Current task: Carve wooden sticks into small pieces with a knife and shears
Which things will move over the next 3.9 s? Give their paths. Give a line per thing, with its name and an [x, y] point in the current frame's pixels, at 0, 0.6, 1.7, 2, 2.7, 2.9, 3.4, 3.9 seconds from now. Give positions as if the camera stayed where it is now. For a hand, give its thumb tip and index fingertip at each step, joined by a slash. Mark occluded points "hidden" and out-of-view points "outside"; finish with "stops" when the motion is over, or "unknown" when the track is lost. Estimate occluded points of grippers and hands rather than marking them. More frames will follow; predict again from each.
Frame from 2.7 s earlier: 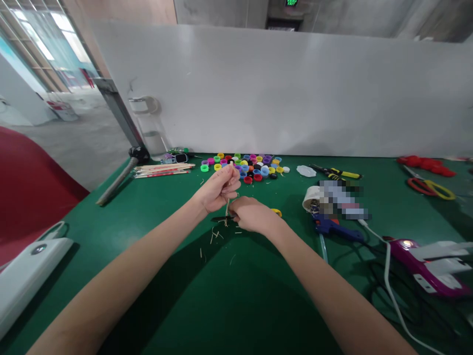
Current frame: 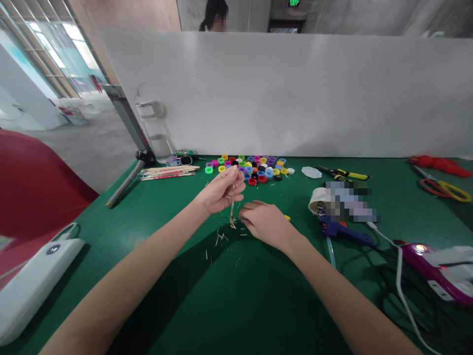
wooden stick: [233, 202] [234, 204] [233, 202] [233, 201] [234, 200] [226, 193] [232, 199] [231, 201]
left hand: [238, 168]/[237, 181] [242, 169]/[240, 183] [239, 170]/[237, 182] [240, 171]/[237, 182] [241, 167]/[234, 178] [229, 156]/[223, 169] [236, 168]/[235, 177] [234, 171]/[238, 181]

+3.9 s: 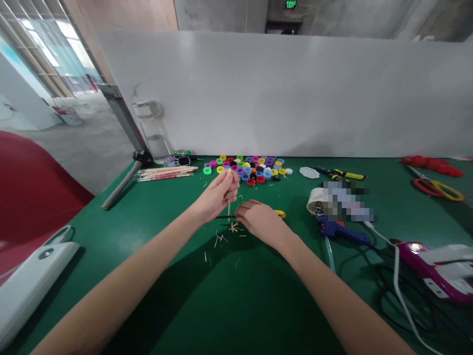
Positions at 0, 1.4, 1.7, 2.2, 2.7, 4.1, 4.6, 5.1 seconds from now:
left hand: [232, 172]/[236, 182] [226, 167]/[231, 179] [231, 171]/[238, 183] [239, 175]/[238, 189] [223, 165]/[225, 184] [218, 165]/[228, 184] [224, 168]/[231, 187] [230, 171]/[236, 193]

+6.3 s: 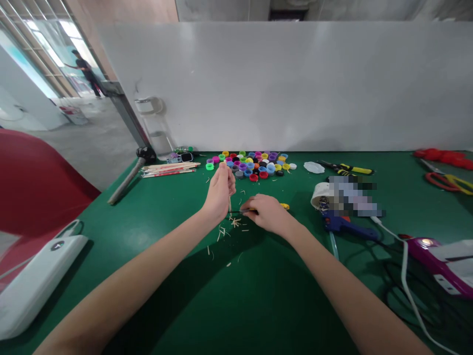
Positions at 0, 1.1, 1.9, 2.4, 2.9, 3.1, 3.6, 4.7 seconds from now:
left hand: [222, 161]/[230, 181] [222, 148]/[233, 162] [235, 157]/[241, 165] [231, 168]/[225, 171] [230, 168]/[225, 174] [229, 167]/[225, 176] [231, 169]/[225, 175] [230, 157]/[225, 170]

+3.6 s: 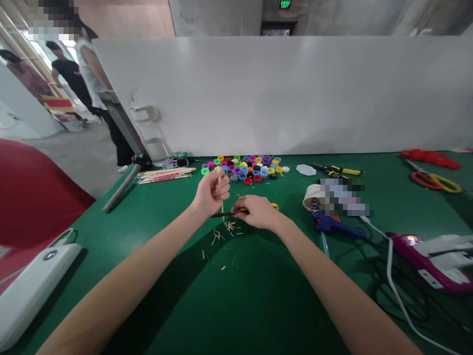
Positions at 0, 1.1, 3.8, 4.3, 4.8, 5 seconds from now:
wooden stick: [222, 198] [219, 199] [198, 195] [217, 217] [222, 220] [223, 220]
black and yellow shears: [335, 171] [335, 171] [298, 215] [245, 230] stops
left hand: [223, 174]/[218, 180] [223, 162]/[217, 175] [193, 206]/[197, 216] [207, 223]/[204, 239] [210, 232]/[209, 243] [211, 235]/[207, 246]
right hand: [238, 214]/[233, 214] [237, 213]/[233, 214] [302, 240]/[286, 203] [251, 250]/[244, 212] [249, 251]/[247, 218] [250, 248]/[241, 224]

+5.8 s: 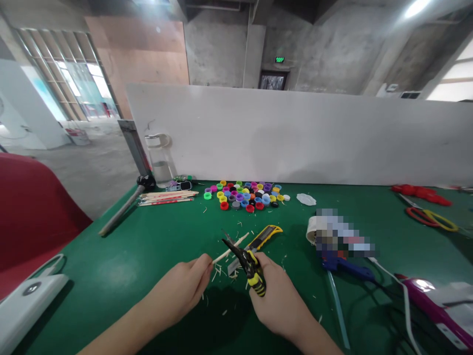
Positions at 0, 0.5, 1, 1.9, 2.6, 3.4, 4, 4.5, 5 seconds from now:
wooden stick: [225, 253] [230, 258] [229, 256] [229, 262] [230, 269] [231, 271] [233, 272] [230, 267] [224, 264]
black and yellow shears: [248, 263] [253, 270] [253, 268] [251, 270] [251, 280] [251, 283] [252, 282] [252, 277] [253, 275]
left hand: [213, 270]/[207, 278] [210, 267]/[212, 268] [210, 269]/[214, 267] [212, 272]/[214, 277] [211, 273]/[213, 275] [209, 273]/[214, 275] [211, 276]/[215, 280] [211, 273]/[214, 281] [208, 266]/[210, 273]
right hand: [256, 287]/[248, 255] [265, 302]/[249, 254] [263, 297]/[252, 251] [258, 292]/[249, 259] [261, 305]/[250, 256] [260, 310]/[249, 257] [260, 303]/[248, 262] [257, 296]/[248, 264] [262, 299]/[250, 263]

